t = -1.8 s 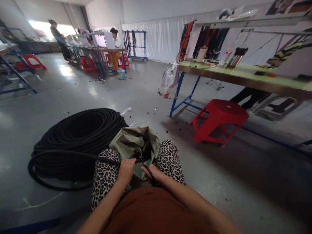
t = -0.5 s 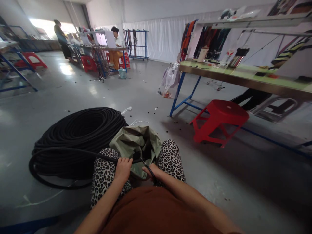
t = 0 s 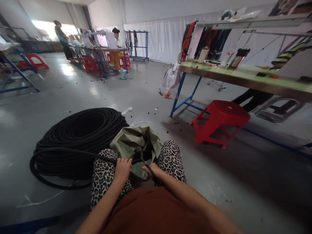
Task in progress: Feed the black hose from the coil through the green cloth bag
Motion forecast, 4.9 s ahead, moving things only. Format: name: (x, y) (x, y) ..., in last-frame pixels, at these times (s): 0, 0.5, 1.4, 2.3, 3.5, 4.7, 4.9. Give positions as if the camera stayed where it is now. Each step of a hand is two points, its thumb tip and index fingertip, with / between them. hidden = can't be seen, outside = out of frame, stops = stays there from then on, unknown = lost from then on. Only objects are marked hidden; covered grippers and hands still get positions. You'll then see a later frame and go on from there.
black hose: (99, 157) (99, 159) (101, 176) stops
left hand: (129, 164)/(132, 160) (131, 162)/(132, 158) (131, 155)/(129, 157) (136, 159)/(135, 158) (136, 161)/(136, 159) stops

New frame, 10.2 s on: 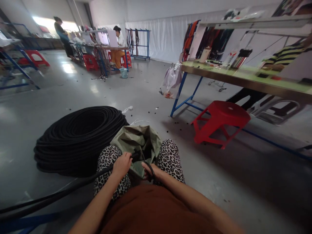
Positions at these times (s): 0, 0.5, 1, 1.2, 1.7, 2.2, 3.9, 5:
left hand: (130, 159)/(131, 157) (132, 159)/(134, 157) (133, 160)/(135, 157) (133, 161)/(135, 157) (133, 162)/(136, 159) (133, 162)/(136, 159) (134, 163)/(136, 161) (134, 160)/(135, 156)

